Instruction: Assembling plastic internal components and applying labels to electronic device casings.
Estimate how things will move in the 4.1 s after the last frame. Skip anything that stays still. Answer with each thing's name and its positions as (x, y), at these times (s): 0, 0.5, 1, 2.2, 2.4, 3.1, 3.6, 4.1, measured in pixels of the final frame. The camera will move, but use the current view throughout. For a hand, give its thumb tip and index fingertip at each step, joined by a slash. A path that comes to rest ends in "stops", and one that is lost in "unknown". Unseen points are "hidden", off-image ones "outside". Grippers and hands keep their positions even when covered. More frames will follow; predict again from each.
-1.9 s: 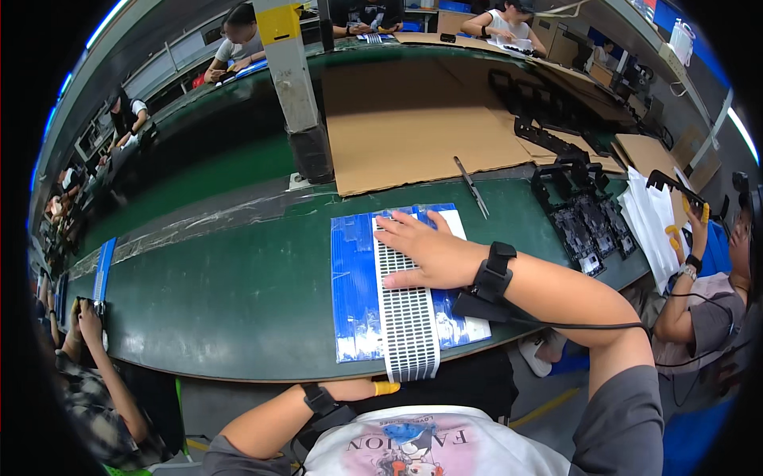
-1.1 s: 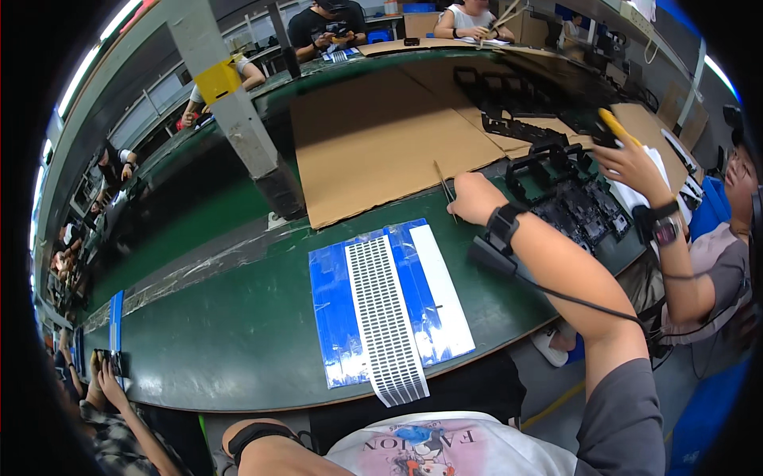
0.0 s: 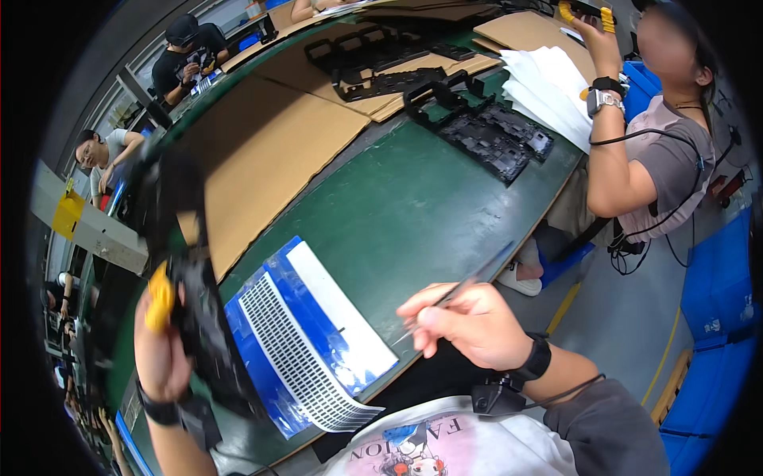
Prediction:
metal tweezers: (459, 289) (322, 290) (292, 284) (224, 366) (223, 367) (222, 365) (286, 303) (303, 295)
black plastic device casing: (197, 292) (249, 433) (197, 360) (189, 365) (187, 365) (179, 366) (185, 357) (199, 354)
left hand: (158, 289)/(171, 267) (237, 450)/(244, 428) (181, 376)/(192, 353) (189, 373)/(201, 346) unknown
right hand: (424, 318)/(404, 312) (300, 299)/(293, 287) (285, 297)/(294, 284) (237, 378)/(232, 355) (238, 378)/(231, 356) (235, 377)/(230, 358) (286, 310)/(289, 294) (299, 307)/(301, 293)

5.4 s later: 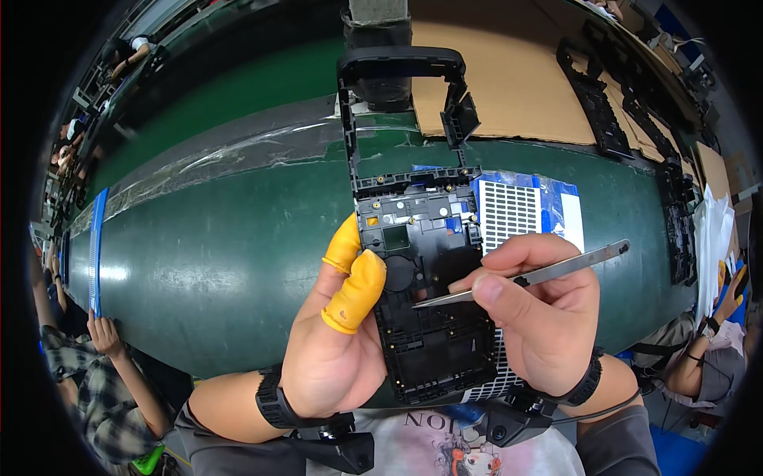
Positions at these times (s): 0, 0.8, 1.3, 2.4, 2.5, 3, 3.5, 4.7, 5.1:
metal tweezers: (522, 280) (614, 254) (668, 310) (601, 239) (588, 246) (589, 250) (563, 324) (599, 245) (585, 247)
black plastic device casing: (420, 238) (401, 246) (245, 72) (252, 73) (252, 73) (252, 73) (252, 73) hidden hidden
black plastic device casing: (596, 105) (596, 105) (596, 105) (447, 223) (430, 226) (421, 211) (475, 242) (490, 218) (449, 216)
left hand: (350, 247)/(392, 214) (392, 309)/(365, 212) (246, 85)/(251, 88) (359, 212)/(380, 182) (322, 254)/(346, 210) (326, 227)/(356, 192) (409, 258)/(413, 217) (424, 311)/(393, 184) (341, 224)/(389, 190)
right hand: (481, 290)/(486, 257) (625, 247)/(614, 210) (665, 301)/(660, 286) (568, 245)/(570, 241) (560, 245)/(562, 238) (562, 245)/(566, 232) (530, 334)/(537, 307) (582, 239)/(580, 229) (563, 243)/(562, 233)

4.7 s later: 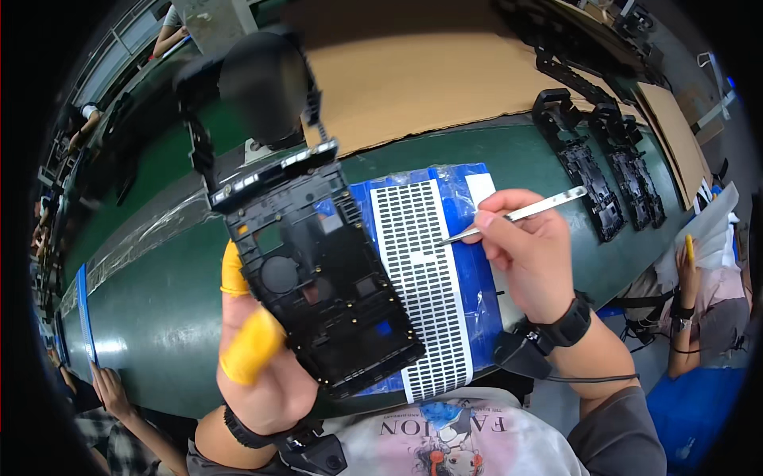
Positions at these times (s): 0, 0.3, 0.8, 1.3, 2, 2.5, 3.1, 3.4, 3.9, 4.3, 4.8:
metal tweezers: (510, 218) (498, 224) (497, 253) (448, 284) (440, 283) (442, 287) (628, 256) (628, 273) (645, 304) (567, 270) (502, 214)
black plastic device casing: (300, 238) (298, 239) (319, 256) (326, 273) (311, 273) (307, 279) (179, 241) (186, 213) (227, 113) stops
black plastic device casing: (582, 169) (582, 169) (582, 169) (582, 169) (582, 169) (582, 169) (582, 169) (582, 169) (581, 175) (393, 208) (292, 284)
left hand: (279, 323)/(266, 222) (231, 265)/(269, 226) (268, 271)/(302, 238) (293, 287)/(315, 248) (288, 287)/(313, 249) (280, 285)/(315, 248) (144, 241)/(162, 217) (214, 155)/(223, 144) (563, 157)/(551, 163) (338, 182)/(357, 162) (239, 309)/(236, 261)
right hand: (487, 217)/(485, 207) (471, 226)/(471, 216) (472, 259)/(469, 236) (412, 301)/(406, 270) (405, 301)/(399, 269) (402, 302)/(397, 272) (626, 249)/(620, 234) (624, 266)/(620, 250) (639, 301)/(637, 289) (552, 269)/(541, 262) (469, 225)/(467, 222)

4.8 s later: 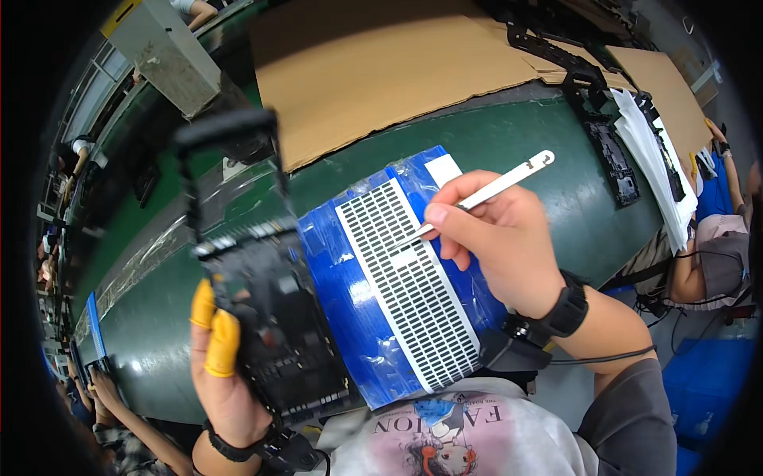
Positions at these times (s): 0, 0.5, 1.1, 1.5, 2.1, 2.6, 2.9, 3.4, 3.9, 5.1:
metal tweezers: (472, 201) (462, 219) (430, 299) (410, 299) (421, 288) (460, 209) (457, 210) (403, 271) (393, 273) (600, 204)
black plastic device casing: (268, 292) (268, 257) (309, 272) (311, 269) (312, 261) (264, 253) (276, 255) (328, 269) (329, 268) (203, 251)
left hand: (223, 319)/(219, 275) (214, 289)/(235, 249) (277, 299)/(275, 248) (276, 298)/(278, 247) (340, 353)/(273, 247) (217, 299)/(232, 246) (223, 286)/(249, 242) (273, 292)/(290, 247) (271, 297)/(285, 251) (174, 257)/(186, 231)
right hand: (437, 216)/(437, 213) (432, 230)/(427, 218) (403, 314)/(395, 278) (385, 318)/(373, 287) (391, 304)/(381, 271) (431, 221)/(425, 204) (431, 221)/(423, 205) (375, 291)/(364, 259) (370, 279)/(360, 256) (600, 196)/(588, 175)

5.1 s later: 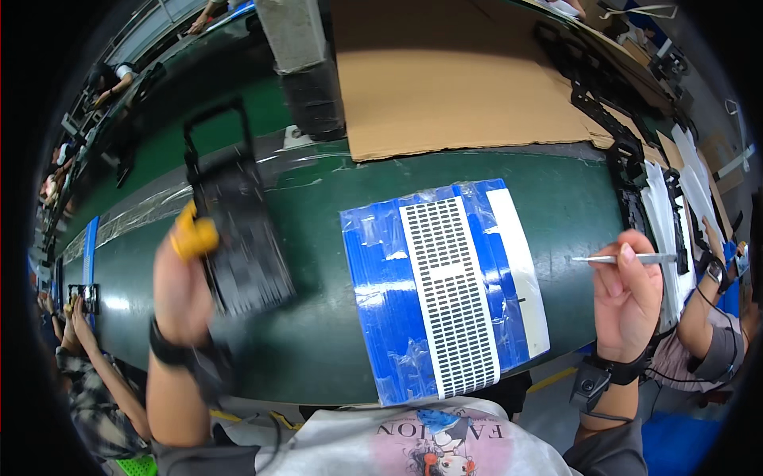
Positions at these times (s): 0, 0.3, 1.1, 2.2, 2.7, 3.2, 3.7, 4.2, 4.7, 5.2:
metal tweezers: (624, 258) (629, 287) (657, 361) (497, 247) (502, 280) (464, 289) (463, 288) (462, 279) (503, 240) (504, 238)
black plastic device casing: (236, 214) (207, 109) hidden hidden hidden hidden hidden hidden hidden hidden
black plastic device casing: (632, 202) (632, 202) (625, 214) (299, 208) (363, 253) (360, 245) (359, 245) (353, 243) (313, 224) (321, 232)
left hand: (206, 211)/(225, 188) (162, 128)/(166, 121) (617, 192)/(604, 193) (268, 249)/(264, 209) (333, 269)/(334, 224) (332, 272)/(334, 228) (335, 274)/(334, 227) (371, 323)/(331, 227) (254, 254)/(271, 208) (270, 250)/(287, 207)
right hand: (625, 251)/(618, 233) (630, 280)/(627, 267) (658, 354)/(655, 346) (464, 254)/(463, 243) (484, 286)/(480, 259) (434, 300)/(434, 275) (434, 302)/(428, 274) (434, 291)/(430, 261) (475, 243)/(471, 232) (480, 240)/(475, 229)

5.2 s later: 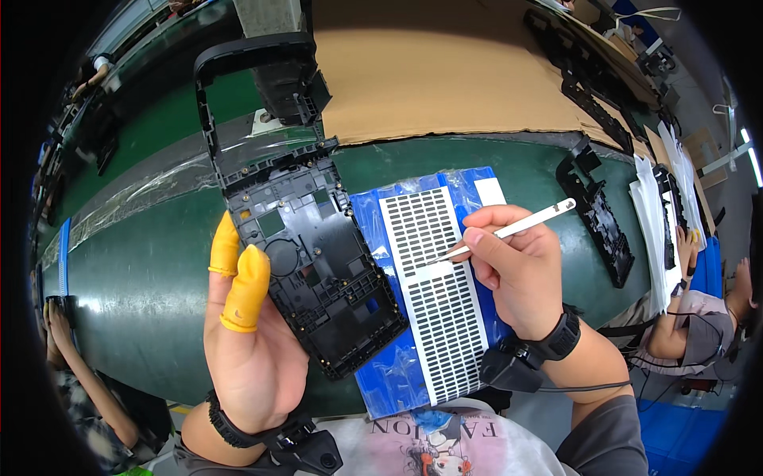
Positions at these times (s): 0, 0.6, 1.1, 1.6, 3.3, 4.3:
metal tweezers: (501, 233) (503, 294) (464, 280) hidden (664, 334) (545, 237)
black plastic device casing: (298, 228) (351, 251) (352, 258) hidden hidden hidden
black plastic device casing: (598, 217) (598, 217) (598, 217) (598, 217) (604, 209) (337, 198)
left hand: (239, 251)/(259, 199) (299, 261)/(316, 212) (296, 276)/(321, 218) unknown
right hand: (474, 235)/(469, 223) (465, 302)/(456, 264) (435, 278)/(431, 244) unknown

